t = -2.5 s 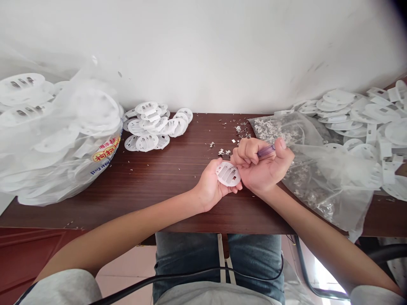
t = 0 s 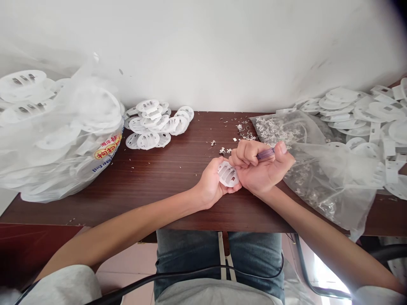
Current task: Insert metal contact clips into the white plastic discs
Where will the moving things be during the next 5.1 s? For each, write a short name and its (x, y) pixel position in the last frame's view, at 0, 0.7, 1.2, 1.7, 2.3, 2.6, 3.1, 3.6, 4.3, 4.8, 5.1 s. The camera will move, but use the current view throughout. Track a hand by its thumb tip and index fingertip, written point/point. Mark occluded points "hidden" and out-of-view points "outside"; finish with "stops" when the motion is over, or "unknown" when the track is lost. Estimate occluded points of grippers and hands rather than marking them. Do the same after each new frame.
white plastic disc: (228, 175) (227, 170) (228, 170) (227, 172) (211, 149) (224, 140) (208, 129) (213, 134) (215, 139) (220, 141) (217, 138)
purple-handled screwdriver: (265, 155) (265, 146) (263, 150) (261, 146) (230, 146) (244, 135) (236, 137) (227, 145) stops
left hand: (225, 158)/(235, 168) (220, 156)/(235, 165) (221, 155)/(237, 167) (222, 156)/(236, 168) (201, 130)/(221, 135) (232, 155)/(229, 131) (218, 132)/(215, 132) (222, 140)/(219, 137) (222, 143)/(218, 146) (222, 146)/(221, 146) (221, 143)/(218, 146)
right hand: (292, 139)/(259, 165) (292, 121)/(263, 157) (284, 126)/(257, 161) (286, 122)/(258, 159) (219, 146)/(227, 157) (232, 134)/(240, 147) (233, 137)/(233, 144) (225, 144)/(226, 148) stops

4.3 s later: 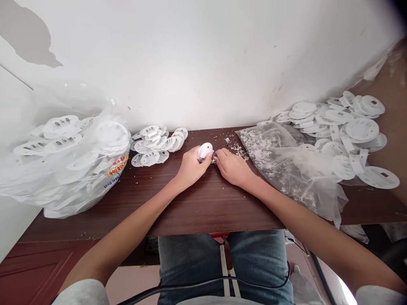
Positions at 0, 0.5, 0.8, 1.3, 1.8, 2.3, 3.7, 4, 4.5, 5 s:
white plastic disc: (205, 152) (210, 153) (207, 151) (200, 147) (194, 143) (197, 143) (214, 158) (219, 160) stops
purple-handled screwdriver: (216, 157) (216, 157) (216, 157) (217, 158) (231, 149) (241, 144) (236, 140) (235, 142) (230, 148) (230, 150)
left hand: (212, 154)/(209, 157) (212, 157)/(212, 158) (211, 154)/(209, 157) (208, 151)/(205, 149) (202, 145)/(199, 143) (204, 147)/(201, 144) (210, 162)/(216, 155) (211, 165)/(214, 154) stops
right hand: (215, 158)/(218, 161) (217, 160)/(218, 162) (215, 158)/(218, 161) (214, 159)/(216, 160) (228, 150)/(227, 154) (238, 147)/(232, 149) (233, 141)/(230, 141) (222, 148)/(223, 146) (218, 154)/(216, 153) (219, 156)/(217, 155)

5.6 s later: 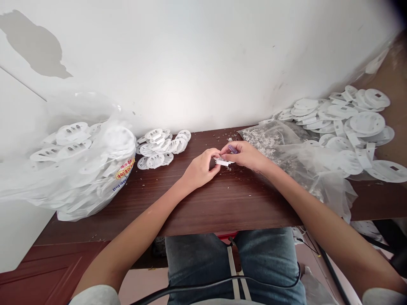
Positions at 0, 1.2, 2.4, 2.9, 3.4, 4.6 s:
white plastic disc: (223, 162) (222, 162) (221, 163) (220, 162) (205, 146) (209, 147)
purple-handled screwdriver: (233, 150) (231, 150) (231, 151) (231, 151) (235, 154) (223, 156)
left hand: (217, 165)/(220, 152) (216, 165)/(219, 155) (217, 162)/(220, 162) (216, 162)/(222, 157) (211, 152)/(203, 142) (214, 153)/(208, 145)
right hand: (221, 157)/(221, 157) (219, 159)/(220, 157) (219, 156)/(221, 157) (219, 155)/(221, 157) (224, 147)/(222, 146) (218, 156)/(219, 158)

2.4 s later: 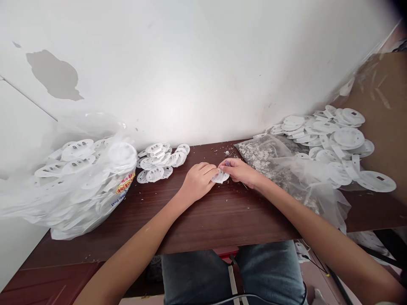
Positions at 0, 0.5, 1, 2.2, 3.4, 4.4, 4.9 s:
white plastic disc: (220, 176) (219, 175) (205, 159) (208, 161) (207, 160) (207, 159) (210, 162)
purple-handled screwdriver: (230, 164) (229, 164) (233, 167) (222, 169) stops
left hand: (216, 175)/(219, 175) (216, 175)/(221, 170) (210, 166)/(203, 156) (213, 166)/(207, 159) (212, 166)/(207, 157) (211, 163)/(205, 160) (213, 169)/(208, 161)
right hand: (218, 169)/(220, 170) (218, 168)/(220, 170) (222, 160)/(220, 159) (217, 170)/(218, 171) (218, 170)/(217, 172) (218, 167)/(219, 169) (219, 166)/(221, 173)

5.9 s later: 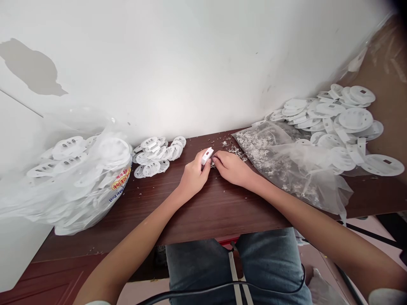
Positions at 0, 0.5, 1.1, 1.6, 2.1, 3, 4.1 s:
white plastic disc: (207, 156) (207, 156) (202, 151) (198, 153) (207, 157) (207, 154) (152, 138)
left hand: (209, 161)/(209, 149) (209, 162)/(209, 150) (209, 156)/(208, 150) (208, 156)/(203, 150) (203, 162)/(210, 151) (212, 164)/(202, 143) (316, 164)/(302, 146)
right hand: (215, 158)/(217, 165) (215, 159)/(215, 165) (213, 156)/(213, 163) (215, 156)/(212, 159) (214, 148)/(214, 159) (214, 150)/(219, 157) unknown

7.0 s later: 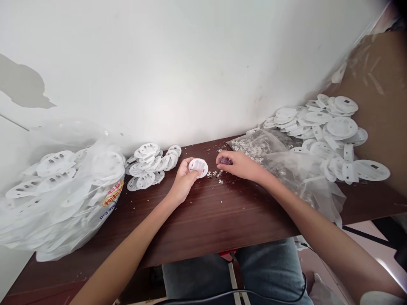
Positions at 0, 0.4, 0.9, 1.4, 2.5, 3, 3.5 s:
purple-handled screwdriver: (226, 161) (223, 159) (222, 165) (221, 165) (220, 166) stops
white plastic disc: (198, 168) (201, 171) (201, 170) (202, 172) stops
left hand: (203, 170)/(197, 161) (204, 170)/(196, 166) (204, 170)/(203, 161) (210, 173)/(209, 164) (208, 172)/(209, 166) stops
right hand: (218, 166)/(218, 166) (210, 167)/(209, 162) (204, 169)/(210, 166) (205, 168)/(214, 170) (204, 169)/(213, 170) (205, 169)/(213, 170) (203, 173)/(210, 171)

